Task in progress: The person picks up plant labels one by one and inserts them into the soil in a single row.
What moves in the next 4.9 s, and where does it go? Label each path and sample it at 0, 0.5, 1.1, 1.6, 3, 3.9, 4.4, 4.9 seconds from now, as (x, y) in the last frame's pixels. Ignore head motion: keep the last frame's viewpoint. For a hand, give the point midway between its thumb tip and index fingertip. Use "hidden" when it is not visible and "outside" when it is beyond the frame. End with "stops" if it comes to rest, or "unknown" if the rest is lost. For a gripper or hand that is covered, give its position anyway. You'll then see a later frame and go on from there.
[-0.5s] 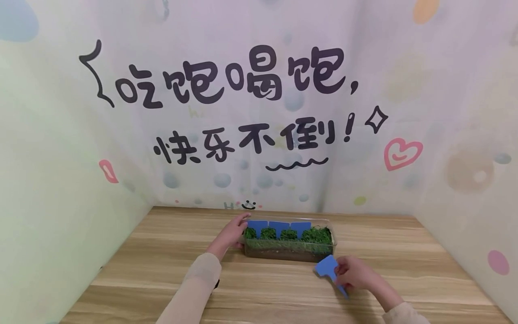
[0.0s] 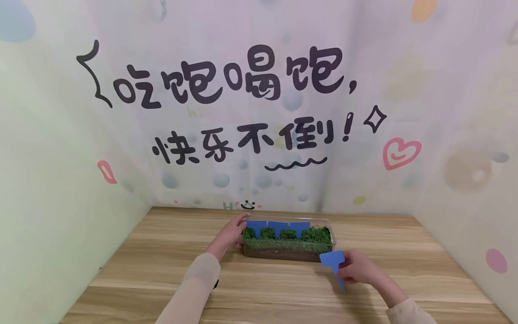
blue T-shaped plant label: (333, 263) (335, 257) (336, 244) (335, 231) (326, 220) (323, 224) (321, 224) (321, 227)
right hand: (338, 272) (336, 264) (336, 251) (335, 236) (324, 225) (322, 227) (322, 227) (321, 231)

